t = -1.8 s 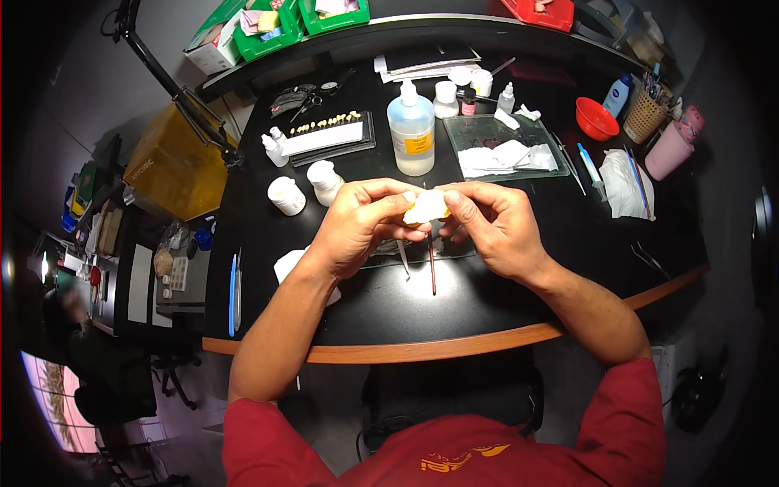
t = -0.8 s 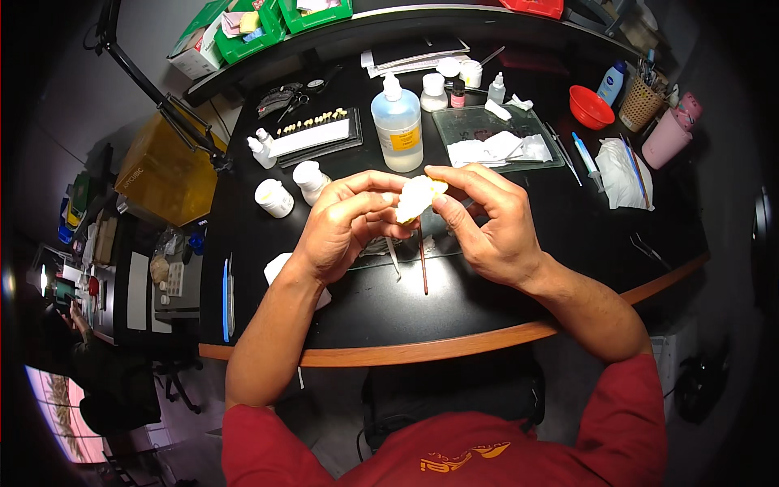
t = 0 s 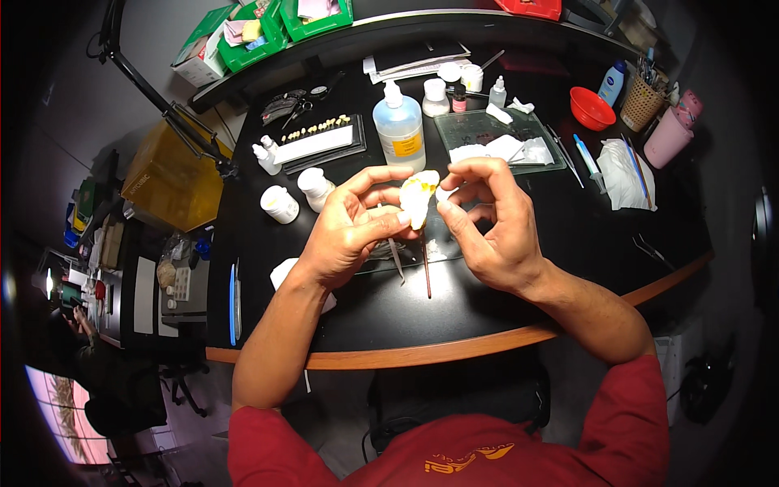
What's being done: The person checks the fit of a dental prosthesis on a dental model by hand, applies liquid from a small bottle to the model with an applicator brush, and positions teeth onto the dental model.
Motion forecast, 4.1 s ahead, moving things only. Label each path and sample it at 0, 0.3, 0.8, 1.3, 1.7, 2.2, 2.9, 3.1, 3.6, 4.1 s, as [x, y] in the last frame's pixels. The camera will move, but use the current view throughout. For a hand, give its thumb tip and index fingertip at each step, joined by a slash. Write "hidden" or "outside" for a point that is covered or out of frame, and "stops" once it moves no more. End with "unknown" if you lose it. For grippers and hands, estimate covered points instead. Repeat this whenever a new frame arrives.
left hand: [406, 217]/[407, 171] [407, 215]/[405, 164] [405, 212]/[401, 167] [403, 203]/[393, 169] [415, 215]/[407, 181] [421, 221]/[410, 182] [423, 224]/[413, 185] [422, 224]/[414, 183] [419, 223]/[412, 184] [416, 222]/[413, 186]
right hand: [440, 208]/[445, 172] [425, 233]/[419, 204] [432, 215]/[420, 193] [437, 201]/[418, 193] [435, 214]/[428, 202] [436, 214]/[431, 208] [438, 215]/[436, 209] [436, 214]/[433, 209] stops

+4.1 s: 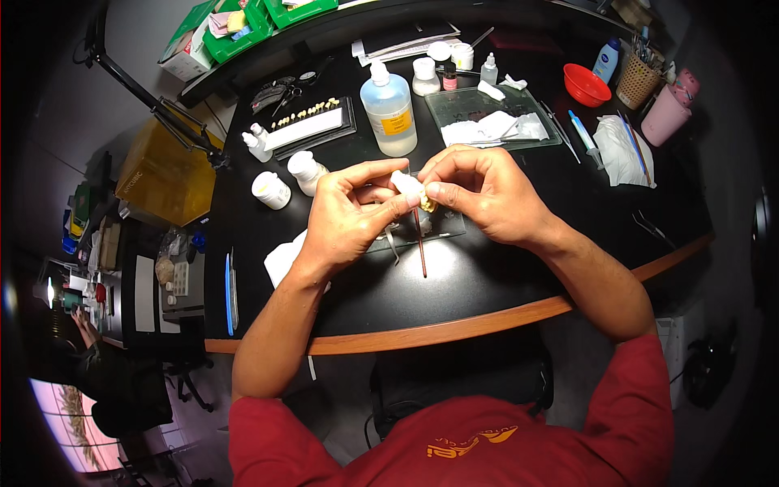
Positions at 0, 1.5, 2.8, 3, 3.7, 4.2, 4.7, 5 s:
yellow and white dental model: [411, 189] [385, 167] [388, 174] [394, 188] [484, 265] stops
small brown bottle with pink label: [449, 82] hidden hidden [453, 69] [495, 179] hidden hidden hidden
black bottle cap with applicator brush: [449, 69] hidden [447, 67] [454, 55] [501, 163] [490, 175] [489, 184] [488, 184]
tiny white dental prosthesis: [425, 187] [437, 193] [440, 197] [440, 197] [440, 197] hidden hidden hidden
left hand: [408, 200]/[404, 164] [387, 177]/[381, 142] [392, 185]/[376, 161] [401, 202]/[386, 171] [466, 283]/[467, 249] [483, 198]/[471, 136] [475, 202]/[472, 130] [474, 204]/[469, 130]
right hand: [426, 191]/[422, 190] [446, 190]/[445, 188] [443, 80]/[443, 62] [448, 65]/[450, 52] [487, 175]/[487, 157] [470, 183]/[488, 170] [470, 189]/[489, 181] [474, 191]/[489, 178]

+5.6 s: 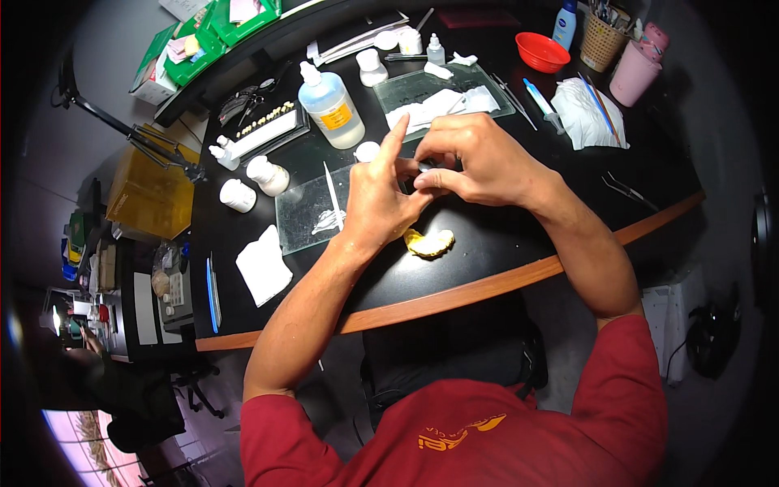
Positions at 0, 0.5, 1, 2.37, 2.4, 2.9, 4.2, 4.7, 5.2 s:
black bottle cap with applicator brush: [427, 167] [434, 171] [431, 174] [441, 133] [441, 133] [438, 136] [437, 139] [440, 134] [443, 132]
right hand: [430, 182]/[424, 162] [429, 186]/[413, 164] [441, 180]/[416, 172] [428, 144]/[433, 122] [428, 145]/[433, 123] [431, 146]/[429, 124] [433, 148]/[427, 126] [435, 145]/[429, 121] [440, 144]/[432, 122]

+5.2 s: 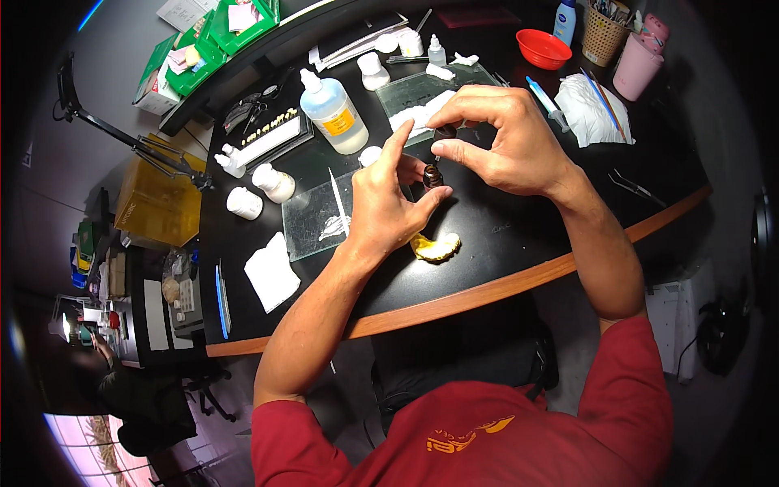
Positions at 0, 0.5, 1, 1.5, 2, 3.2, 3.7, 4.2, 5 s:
yellow and white dental model: [436, 247] [436, 247] [436, 246] [435, 250] [435, 242] [402, 192] [401, 193] [403, 194] [395, 162]
black bottle cap with applicator brush: [444, 134] [445, 127] [452, 152] [447, 202] [446, 198] [441, 200] [437, 204] [438, 197] [453, 150]
left hand: [443, 192]/[408, 119] [437, 196]/[393, 117] [412, 269]/[421, 246] [416, 268]/[420, 247] [417, 260]/[419, 241] [387, 229]/[387, 221] [388, 229]/[388, 222] [390, 230]/[390, 221] [388, 196]/[376, 186]
right hand: [441, 146]/[433, 124] [436, 134]/[435, 115] [447, 171]/[445, 145] [446, 217]/[443, 190] [445, 215]/[443, 188] [440, 221]/[436, 190] [437, 217]/[434, 195] [439, 216]/[432, 187] [439, 184]/[462, 135]

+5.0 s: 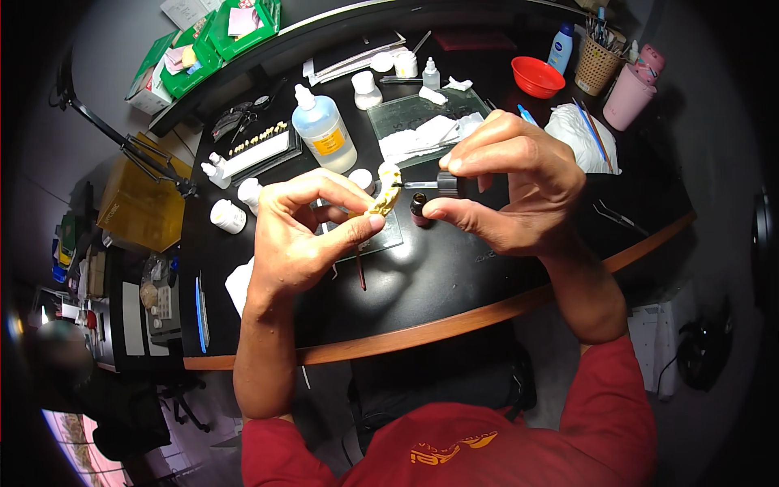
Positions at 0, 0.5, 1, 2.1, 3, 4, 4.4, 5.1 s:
yellow and white dental model: [386, 190] [385, 189] [383, 189] [366, 181] [381, 178] [372, 177] [380, 183] [382, 183]
black bottle cap with applicator brush: [447, 184] [436, 191] [437, 194] [431, 196] [448, 179] [458, 157] [429, 190] [423, 192]
left hand: [376, 223]/[365, 212] [376, 227]/[363, 218] [378, 229]/[365, 219] [362, 207]/[366, 210] [378, 215]/[365, 201] [372, 213]/[367, 206] stops
right hand: [429, 217]/[457, 170] [420, 221]/[442, 177] [419, 228]/[445, 182] [418, 222]/[436, 183] [426, 208]/[458, 166] [435, 187]/[463, 147] [414, 217]/[428, 179] [414, 217]/[422, 181]

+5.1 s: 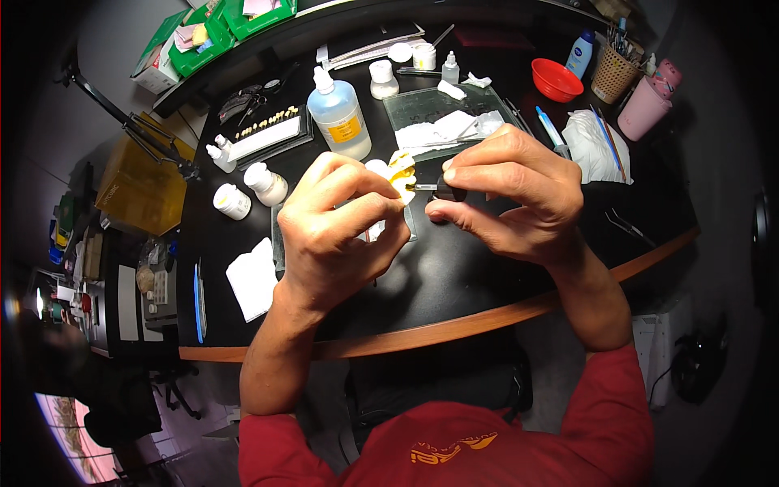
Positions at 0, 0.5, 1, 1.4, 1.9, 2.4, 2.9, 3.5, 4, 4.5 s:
yellow and white dental model: [400, 175] [391, 171] [381, 166] [376, 163] [379, 164] [377, 173] [424, 251] [436, 251] stops
small brown bottle with pink label: [437, 208] [437, 208] [437, 208] [437, 208] [437, 208] [437, 208] [434, 200] [431, 193] [425, 192] [422, 199]
black bottle cap with applicator brush: [448, 187] [451, 184] [461, 158] [451, 172] [439, 189] [437, 189] [434, 179] [431, 174] [418, 180] [417, 188]
right hand: [436, 214]/[450, 176] [440, 208]/[457, 176] [450, 172]/[459, 143] [448, 180]/[443, 159] [438, 203]/[430, 181] [438, 214]/[428, 179] [434, 209]/[447, 190] [429, 206]/[438, 187] [424, 204]/[430, 189] [423, 210]/[430, 195]

